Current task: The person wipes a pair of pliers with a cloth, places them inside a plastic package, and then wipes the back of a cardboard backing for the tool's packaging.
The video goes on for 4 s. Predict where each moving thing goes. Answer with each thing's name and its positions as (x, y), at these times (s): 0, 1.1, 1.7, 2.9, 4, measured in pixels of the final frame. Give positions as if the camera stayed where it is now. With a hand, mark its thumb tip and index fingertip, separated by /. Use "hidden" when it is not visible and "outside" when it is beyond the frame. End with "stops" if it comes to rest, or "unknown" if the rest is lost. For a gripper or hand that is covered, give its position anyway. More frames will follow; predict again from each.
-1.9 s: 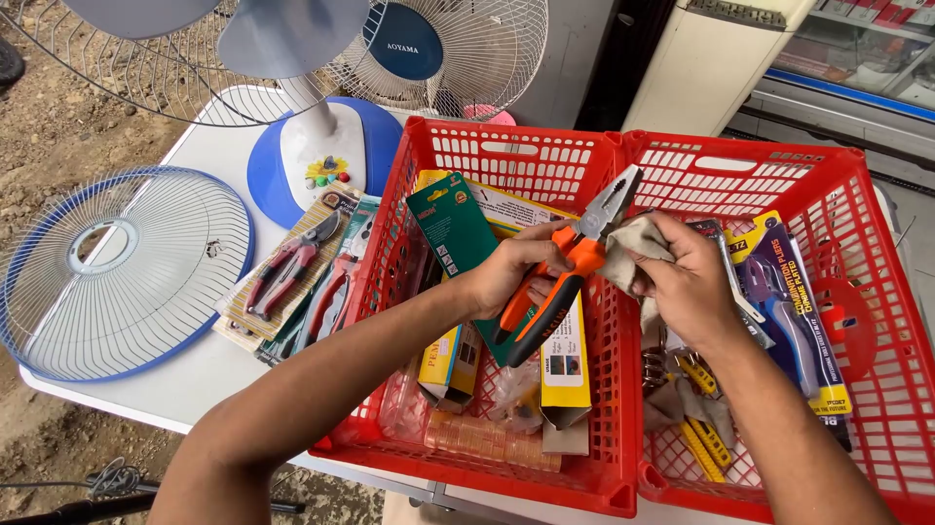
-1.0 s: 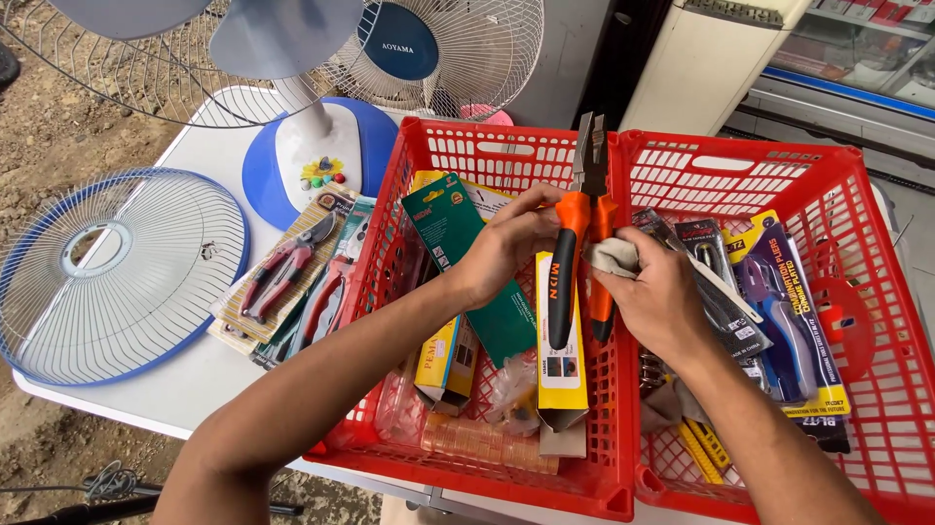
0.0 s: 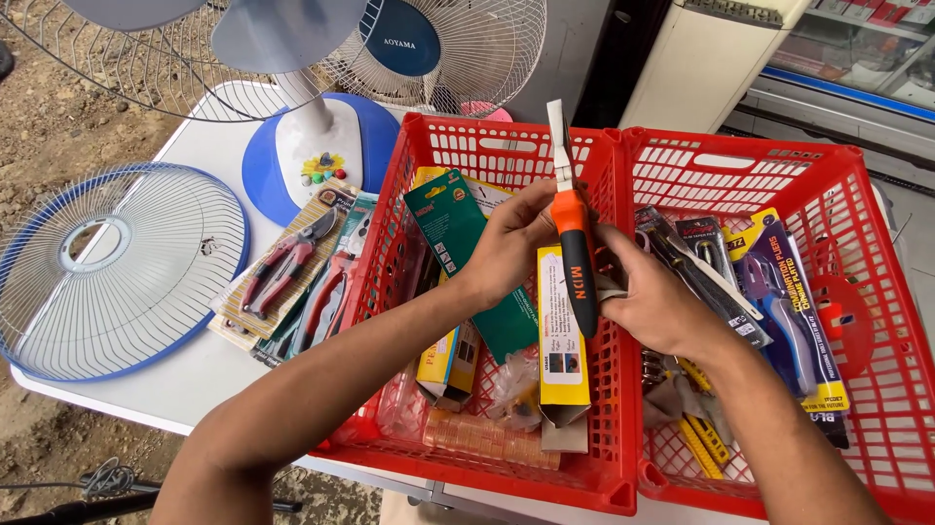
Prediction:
orange and black pliers: (570, 222) (583, 228) (546, 184) (494, 167) (499, 170)
beige wiping cloth: (611, 283) (617, 271) (711, 233) (688, 303) (681, 320)
left hand: (563, 200)/(586, 187) (576, 211)/(575, 201) (535, 179)/(542, 175) (515, 157)/(502, 143) (520, 167)/(503, 168)
right hand: (606, 313)/(574, 230) (612, 249)/(597, 255) (771, 203)/(757, 183) (689, 289)/(680, 293) (724, 324)/(742, 309)

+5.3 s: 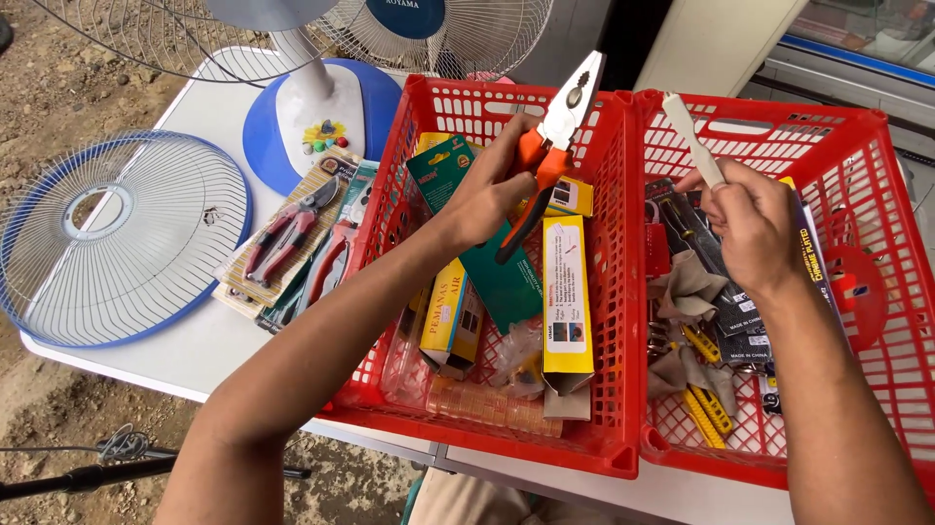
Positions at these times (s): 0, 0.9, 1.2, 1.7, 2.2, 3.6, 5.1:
orange and black pliers: (546, 153) (525, 124) (503, 122) (480, 114) (434, 128) (400, 130) (380, 126)
white toothbrush-like stick: (694, 141) (733, 142) (708, 190) (703, 261) (715, 291) stops
left hand: (540, 184)/(555, 149) (545, 149)/(529, 107) (523, 138)/(509, 87) (485, 137)/(483, 116) (453, 146)/(440, 107) (428, 127)/(406, 115) (406, 117)/(378, 99)
right hand: (723, 185)/(683, 194) (765, 172)/(744, 197) (734, 219)/(721, 238) (699, 253)/(699, 263) (700, 258)/(706, 261) (458, 328)/(443, 304) (462, 279)/(423, 268)

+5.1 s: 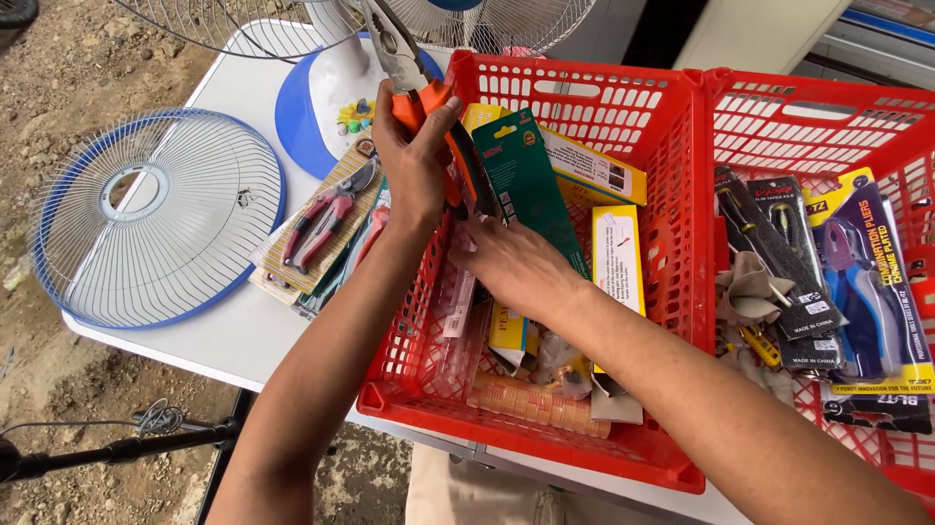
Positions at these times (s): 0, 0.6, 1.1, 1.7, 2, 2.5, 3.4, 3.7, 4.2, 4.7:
orange and black pliers: (424, 109) (387, 105) (369, 96) (567, 126) (585, 149) (603, 166) (544, 193) (525, 185) (543, 199) (570, 223)
beige wiping cloth: (748, 289) (748, 289) (748, 289) (748, 289) (748, 289) (748, 289) (748, 289) (748, 289) (761, 211) (669, 247)
clear plastic blister package: (475, 284) (534, 296) (617, 250) (637, 172) (629, 147) (656, 121) (623, 187) (607, 183) (615, 221) (636, 252)
left hand: (453, 99)/(421, 80) (410, 91)/(346, 95) (382, 71)/(375, 88) (585, 114)/(575, 118) (591, 146)/(590, 153) (616, 159)/(609, 144) (586, 143)/(575, 150) (561, 160)/(556, 151) (590, 183)/(578, 187) (608, 226)/(622, 223)
right hand: (499, 271)/(459, 258) (578, 279)/(533, 293) (676, 268)/(654, 180) (666, 225)/(672, 158) (633, 225)/(659, 164) (622, 222)/(629, 174) (630, 218)/(630, 189) (723, 199)/(694, 194) (778, 184)/(792, 204) (651, 187)/(713, 184)

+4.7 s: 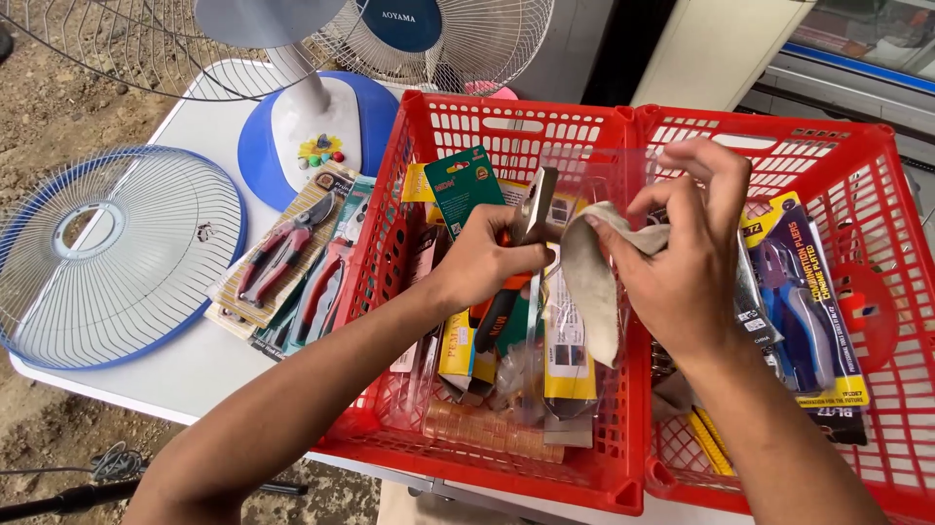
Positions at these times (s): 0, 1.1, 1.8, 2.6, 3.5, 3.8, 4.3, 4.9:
beige wiping cloth: (596, 274) (642, 244) (598, 285) (569, 305) (557, 298) (616, 245) (573, 306) (556, 301)
clear plastic blister package: (581, 277) (592, 273) (582, 300) (572, 289) (569, 304) (564, 296) (560, 300) (579, 286)
left hand: (554, 253)/(567, 249) (561, 246)/(573, 199) (557, 242)/(563, 239) (552, 239)/(566, 194) (554, 254)/(555, 247) (549, 237)/(566, 239) (556, 245)/(553, 248) (553, 257)/(576, 219)
right hand: (589, 215)/(641, 213) (655, 184)/(678, 172) (595, 227)/(593, 193) (572, 278)/(565, 247) (589, 235)/(585, 222) (682, 212)/(673, 193) (583, 274)/(581, 260) (568, 275)/(556, 246)

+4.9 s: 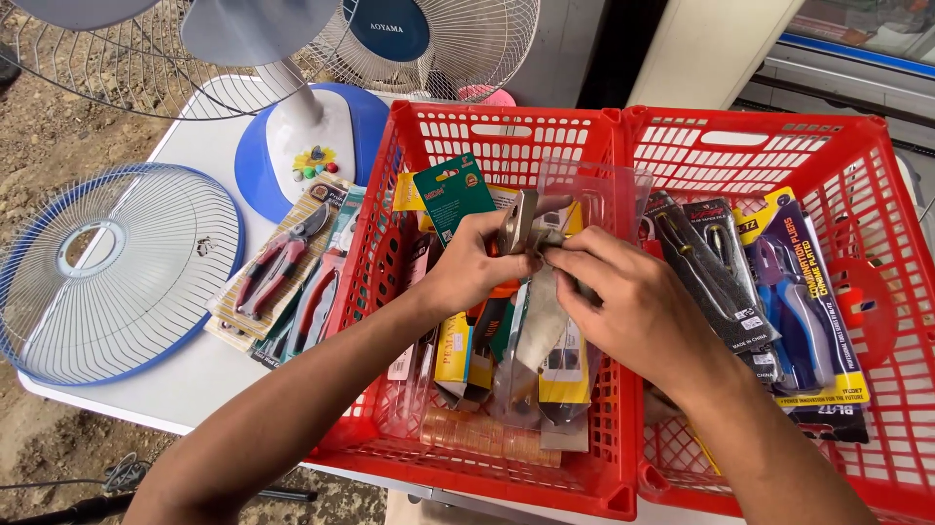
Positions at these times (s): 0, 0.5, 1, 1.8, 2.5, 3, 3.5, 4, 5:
orange and black pliers: (510, 251) (475, 232) (487, 238) (462, 226) (455, 217) (503, 255) (493, 244) (488, 238) (484, 241)
beige wiping cloth: (542, 309) (529, 290) (531, 302) (520, 282) (562, 246) (587, 259) (542, 272) (531, 295) (645, 229)
clear plastic blister package: (570, 292) (532, 232) (549, 237) (517, 203) (514, 197) (567, 164) (543, 158) (544, 160) (555, 173)
left hand: (542, 263)/(565, 224) (518, 202)/(521, 198) (538, 217)/(539, 211) (504, 184)/(509, 188) (488, 168)/(490, 175) (557, 249)/(558, 220) (542, 225)/(538, 218) (537, 217)/(531, 215) (525, 227)/(536, 198)
right hand: (557, 281)/(544, 253) (550, 279)/(532, 268) (535, 283)/(524, 268) (541, 312)/(517, 308) (573, 253)/(570, 240) (596, 241)/(588, 224) (561, 284)/(547, 278) (551, 315)/(537, 315) (681, 199)/(680, 183)

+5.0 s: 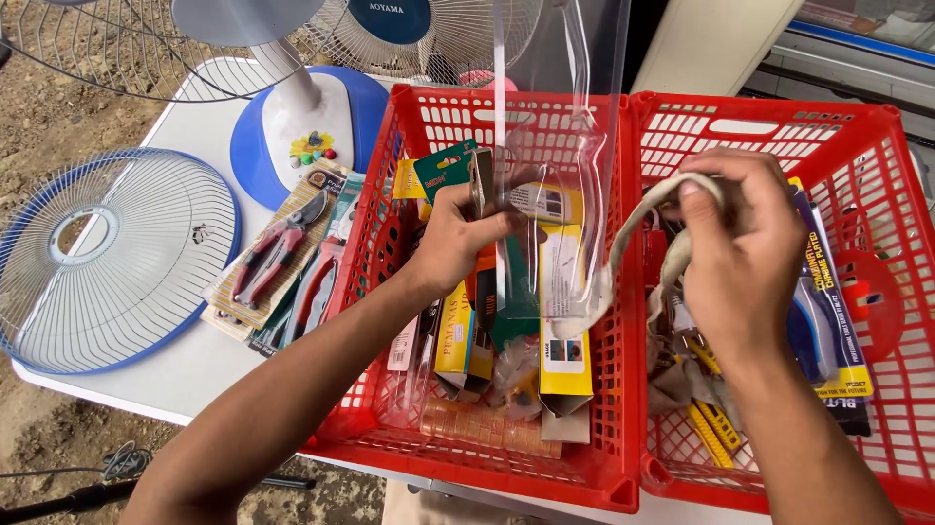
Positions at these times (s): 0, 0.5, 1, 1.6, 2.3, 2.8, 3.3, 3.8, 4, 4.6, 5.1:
orange and black pliers: (485, 230) (507, 267) (493, 238) (520, 257) (504, 262) (502, 260) (480, 260) (479, 271) (483, 275) (492, 251) (498, 253)
beige wiping cloth: (650, 219) (618, 251) (621, 225) (618, 247) (623, 271) (585, 226) (611, 235) (600, 276) (597, 272) (635, 236) (628, 244)
clear plastic blister package: (558, 160) (610, 193) (550, 285) (554, 314) (570, 301) (548, 313) (520, 319) (513, 332) (513, 333) (526, 319) (517, 336)
left hand: (527, 216)/(538, 187) (566, 260)/(553, 255) (542, 226)/(556, 197) (553, 273)/(556, 262) (556, 230)/(556, 229) (556, 234)/(552, 208) (521, 283)/(554, 237) (516, 312)/(550, 275) (524, 308)/(552, 277) (542, 245)/(554, 222) (544, 253)/(553, 245)
right hand: (687, 188)/(687, 172) (620, 215)/(626, 186) (637, 208)/(655, 178) (609, 215)/(621, 184) (600, 221)/(580, 184) (563, 234)/(573, 204) (614, 221)/(620, 169) (589, 259)/(573, 248) (585, 250)/(587, 256) (620, 207)/(620, 216) (617, 210)/(610, 201)

